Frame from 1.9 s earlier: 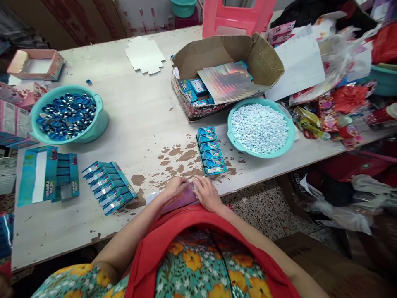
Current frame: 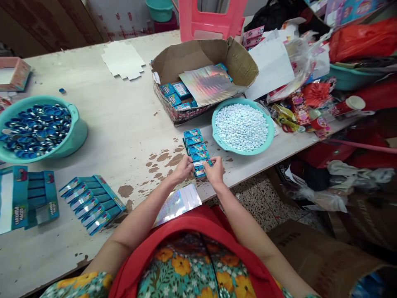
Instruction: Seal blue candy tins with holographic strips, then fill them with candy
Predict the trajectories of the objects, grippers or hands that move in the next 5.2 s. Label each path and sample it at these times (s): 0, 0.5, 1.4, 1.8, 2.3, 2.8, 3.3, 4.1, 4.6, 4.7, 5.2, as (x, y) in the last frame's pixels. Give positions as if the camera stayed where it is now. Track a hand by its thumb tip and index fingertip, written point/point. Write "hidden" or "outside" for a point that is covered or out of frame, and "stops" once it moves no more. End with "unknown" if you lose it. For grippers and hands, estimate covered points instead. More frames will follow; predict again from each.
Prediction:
holographic sticker sheet: (177, 204) (172, 208) (171, 206) (172, 202) (172, 202) (164, 211) (164, 208) (170, 203) (170, 203) (170, 203) (161, 209)
holographic strip: hidden hidden (187, 184) (196, 163) (198, 154) hidden hidden hidden hidden hidden hidden
left hand: (194, 166)/(195, 163) (176, 198)/(174, 199) (188, 187)/(188, 188) (193, 166)/(194, 171) (193, 158)/(192, 158) (168, 200)/(166, 201) (166, 194)/(166, 199) (188, 152)/(187, 149) (182, 159)/(181, 158) (174, 169)/(173, 170) (163, 196)/(162, 202)
right hand: (205, 161)/(209, 161) (188, 181)/(187, 175) (191, 183)/(193, 185) (200, 162)/(202, 165) (201, 153)/(205, 150) (181, 180)/(178, 175) (176, 200)/(173, 201) (198, 148)/(199, 150) (204, 146)/(204, 143) (201, 152)/(200, 148) (168, 197)/(165, 194)

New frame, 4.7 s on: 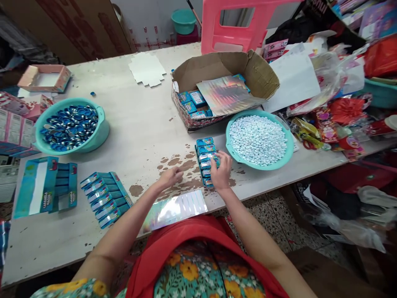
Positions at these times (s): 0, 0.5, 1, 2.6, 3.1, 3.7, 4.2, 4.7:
holographic sticker sheet: (176, 210) (169, 213) (167, 213) (178, 208) (178, 208) (167, 212) (168, 210) (172, 212)
left hand: (185, 175)/(184, 175) (171, 200)/(170, 205) (170, 199)/(169, 204) (197, 149)/(199, 154) (190, 167)/(188, 169) (166, 201)/(163, 205) (165, 201)/(164, 204) (171, 186)/(175, 181)
right hand: (213, 161)/(213, 156) (176, 201)/(173, 197) (176, 203)/(172, 196) (209, 146)/(210, 147) (214, 148)/(215, 144) (173, 209)/(167, 202) (173, 211)/(167, 202) (179, 190)/(181, 191)

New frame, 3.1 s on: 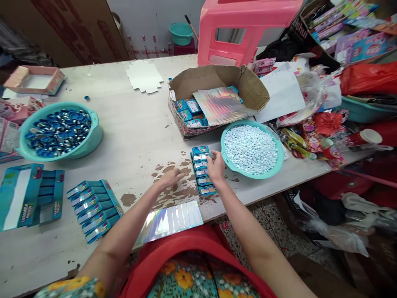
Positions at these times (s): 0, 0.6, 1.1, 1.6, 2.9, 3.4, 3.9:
display tray of blue candy tins: (203, 171) (203, 171) (203, 171) (203, 171) (203, 171) (204, 171) (126, 170)
holographic sticker sheet: (172, 221) (161, 222) (162, 221) (166, 223) (172, 216) stops
holographic strip: hidden hidden hidden (170, 199) (199, 148) hidden hidden
left hand: (186, 175)/(184, 177) (160, 211)/(158, 216) (159, 211)/(158, 214) (166, 195)/(170, 190) (194, 150)/(194, 149) (195, 160)/(192, 158) (127, 166)/(132, 164)
right hand: (210, 156)/(211, 153) (167, 219)/(161, 212) (167, 222)/(161, 212) (175, 200)/(177, 201) (202, 147)/(208, 145) (205, 157)/(202, 160) (127, 168)/(130, 166)

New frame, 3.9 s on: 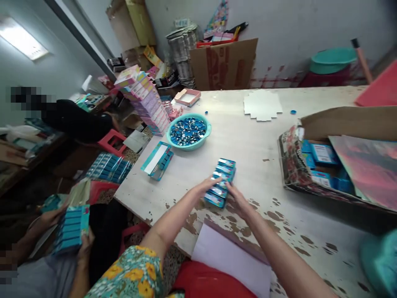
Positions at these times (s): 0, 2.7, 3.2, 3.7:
holographic sticker sheet: (231, 258) (388, 180) outside hidden
stack of holographic sheets: (369, 170) (396, 160) outside hidden
left hand: (223, 180)/(223, 178) outside unknown

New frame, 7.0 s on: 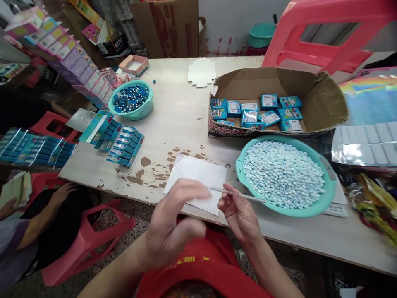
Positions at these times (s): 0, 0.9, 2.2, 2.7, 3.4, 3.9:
white pen: (239, 195) (193, 168) (188, 169) (188, 169) (189, 176) (167, 202)
left hand: (196, 229)/(204, 203) (169, 169)/(170, 169) (170, 168)/(170, 169) (170, 168)/(170, 169) (163, 167)/(166, 167) (147, 181)/(152, 181)
right hand: (235, 191)/(225, 185) (183, 162)/(186, 164) (184, 163)/(183, 164) (184, 163)/(183, 164) (179, 167)/(184, 168) (153, 189)/(158, 191)

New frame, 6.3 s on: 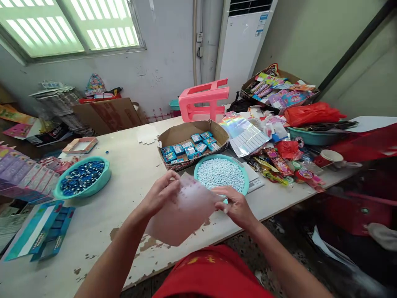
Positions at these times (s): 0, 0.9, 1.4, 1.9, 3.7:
white paper sheet: (183, 209) (272, 156) (254, 120) (264, 114) (264, 114)
teal basin of pale candies: (221, 175) (221, 175) (221, 175) (221, 175) (201, 194)
left hand: (179, 183)/(177, 186) (225, 156)/(221, 160) unknown
right hand: (213, 205)/(211, 196) (280, 147)/(279, 153) (254, 113)/(254, 115) (256, 143)/(256, 146) (226, 187)/(224, 185)

